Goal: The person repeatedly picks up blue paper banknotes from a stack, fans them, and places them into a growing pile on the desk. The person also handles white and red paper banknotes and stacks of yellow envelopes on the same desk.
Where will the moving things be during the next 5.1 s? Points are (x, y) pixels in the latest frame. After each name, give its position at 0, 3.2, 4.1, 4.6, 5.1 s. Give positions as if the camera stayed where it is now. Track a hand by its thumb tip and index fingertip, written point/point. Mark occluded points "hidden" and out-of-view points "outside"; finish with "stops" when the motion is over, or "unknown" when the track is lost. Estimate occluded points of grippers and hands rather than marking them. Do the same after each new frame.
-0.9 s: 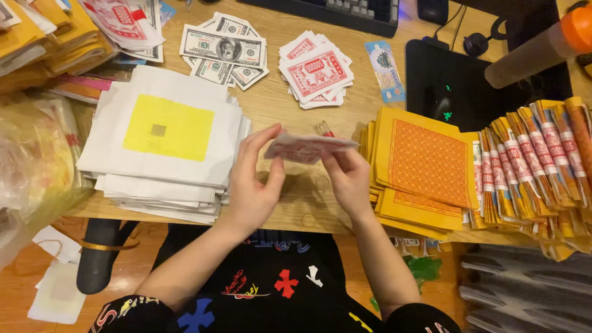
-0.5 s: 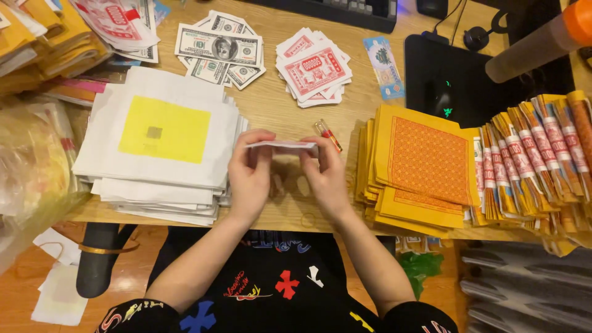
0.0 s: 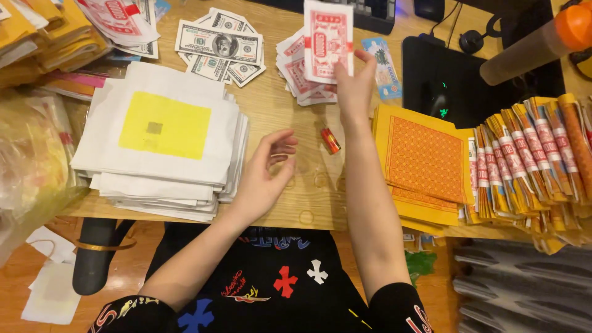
red and white banknote bunch: (328, 42) (314, 64) stops
thick pack of blue banknotes: hidden outside (209, 231) outside hidden
thin stack of blue banknotes: hidden hidden (239, 218) (347, 159) (299, 172)
left hand: (292, 161)/(290, 133) outside (222, 184)/(241, 182) outside unknown
right hand: (338, 64)/(353, 55) (318, 169)/(312, 182) (249, 213)/(253, 212) (387, 155)/(394, 144) (334, 176)/(332, 160)

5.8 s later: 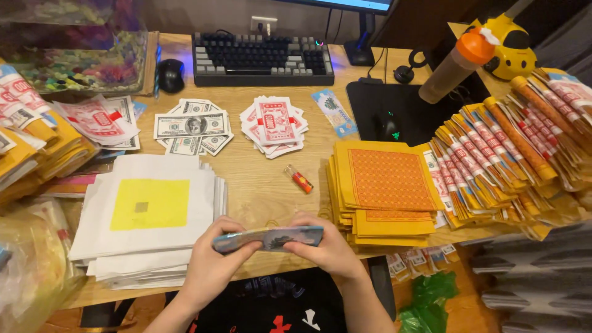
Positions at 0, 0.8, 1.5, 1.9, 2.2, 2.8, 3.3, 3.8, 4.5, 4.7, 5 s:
thin stack of blue banknotes: (268, 239) (283, 230) (278, 216) (246, 202) (249, 203) (219, 188) (234, 205) (241, 207) (336, 217) (330, 215) (326, 220)
translucent yellowish plastic bag: (35, 264) (35, 264) (35, 264) (35, 264) (35, 264) (35, 264) (35, 264) (35, 264) outside outside (19, 282)
left hand: (259, 245)/(248, 241) (263, 233)/(262, 204) (272, 222)/(284, 217) (244, 210)/(233, 235) (243, 207)/(228, 233) (215, 205)/(214, 214) (221, 209)/(225, 220) (208, 207)/(225, 224) unknown
right hand: (284, 246)/(288, 237) (298, 239)/(314, 240) (287, 238)/(281, 232) (257, 259)/(256, 234) (257, 237)/(258, 236) (258, 236)/(257, 236) (288, 220)/(283, 220) (288, 226)/(289, 222) (365, 208)/(367, 199) (359, 199)/(359, 200) (353, 201)/(359, 194)

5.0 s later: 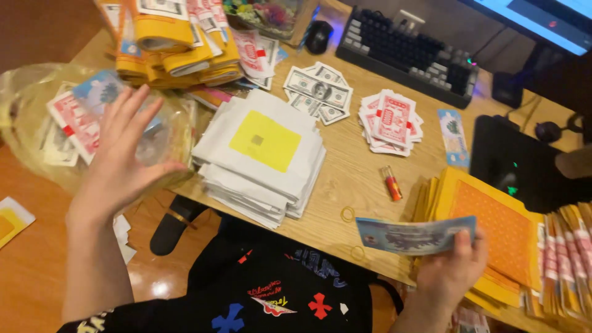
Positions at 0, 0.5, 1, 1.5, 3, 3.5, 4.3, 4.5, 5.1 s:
thin stack of blue banknotes: (416, 236) (378, 264) (360, 215) (368, 207) (348, 200) (362, 209) (364, 217) (358, 221) (344, 193)
small bunch of blue banknotes: hidden hidden hidden hidden (399, 217) (427, 220) (429, 216) (434, 218) (497, 131)
left hand: (189, 167)/(167, 101) (359, 270)/(385, 280) (384, 218)/(392, 215) (380, 195)/(383, 203) (375, 195)/(372, 186) (392, 224)/(389, 207) (390, 241)/(388, 212) (386, 245)/(380, 219) (361, 193)/(363, 190)
right hand: (460, 233)/(467, 229) (415, 246)/(400, 247) (398, 215)/(395, 188) (368, 208)/(383, 195) (394, 207)/(399, 200) (421, 214)/(413, 198) (431, 216)/(434, 186) (437, 214)/(438, 189) (521, 137)/(517, 137)

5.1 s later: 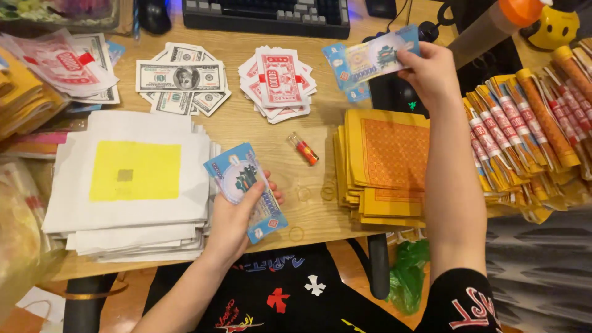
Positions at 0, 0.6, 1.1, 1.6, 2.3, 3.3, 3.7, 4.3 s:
thin stack of blue banknotes: (246, 191) (262, 193) (258, 193) (260, 186) (268, 177) (245, 167) stops
small bunch of blue banknotes: (372, 57) (323, 65) (343, 59) (326, 69) (336, 75) stops
small bunch of blue banknotes: hidden hidden hidden hidden (304, 161) (294, 176) (293, 171) (298, 167)
left hand: (262, 185)/(267, 176) (277, 187)/(285, 183) (272, 187)/(279, 182) (269, 178)/(279, 174) (278, 162)/(282, 168) (278, 166)/(267, 157) (281, 165)/(271, 154) (266, 154)/(260, 145)
right hand: (393, 57)/(391, 57) (319, 66)/(320, 50) (293, 77)/(294, 60) (324, 74)/(327, 59) (298, 168)/(302, 163) (291, 172)/(303, 152) (288, 167)/(299, 148) (292, 159)/(295, 151)

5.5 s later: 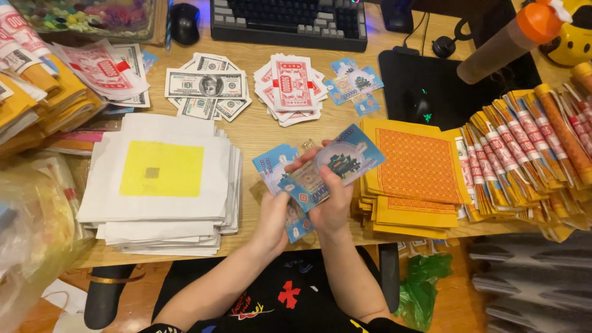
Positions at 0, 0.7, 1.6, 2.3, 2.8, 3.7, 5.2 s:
thin stack of blue banknotes: (281, 185) (273, 177) (280, 182) (272, 184) (275, 187) (279, 194) (258, 179)
small bunch of blue banknotes: (333, 166) (365, 76) (356, 87) stops
small bunch of blue banknotes: hidden hidden hidden (313, 197) (345, 182) (338, 190) (308, 185)
left hand: (300, 176)/(300, 166) (285, 166)/(290, 164) (301, 177)/(292, 168) (299, 185)/(292, 180) (298, 182)/(299, 178) (306, 192)/(302, 190) (292, 191)/(285, 165)
right hand: (324, 168)/(329, 143) (368, 76)/(372, 65) (289, 195)/(291, 162) (312, 194)/(311, 185) (346, 179)/(357, 167) (339, 186)/(346, 175) (302, 198)/(294, 202)

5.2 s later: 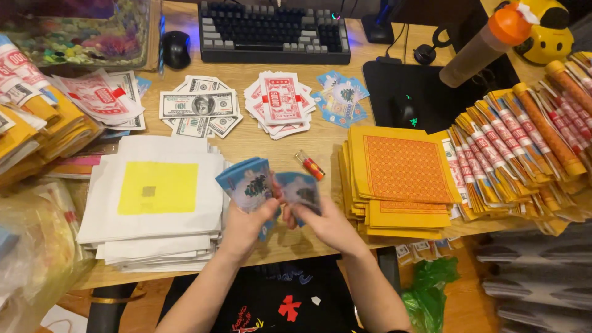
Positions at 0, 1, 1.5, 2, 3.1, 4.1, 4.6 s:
thin stack of blue banknotes: (250, 192) (259, 191) (264, 192) (282, 205) (270, 204) (273, 207) (277, 208)
small bunch of blue banknotes: (298, 194) (343, 92) (338, 96) stops
small bunch of blue banknotes: hidden hidden hidden (310, 194) (345, 204) (327, 202) (338, 198)
left hand: (283, 202)/(275, 177) (277, 184)/(275, 180) (282, 186)/(274, 171) (296, 200)/(298, 186) (291, 201)/(289, 196) (300, 207)/(296, 204) (303, 210)/(296, 207)
right hand: (293, 208)/(285, 211) (351, 91)/(352, 87) (345, 77)/(346, 75) (302, 206)/(306, 196) (333, 199)/(345, 188) (319, 191)/(333, 180) (334, 189)/(337, 177)

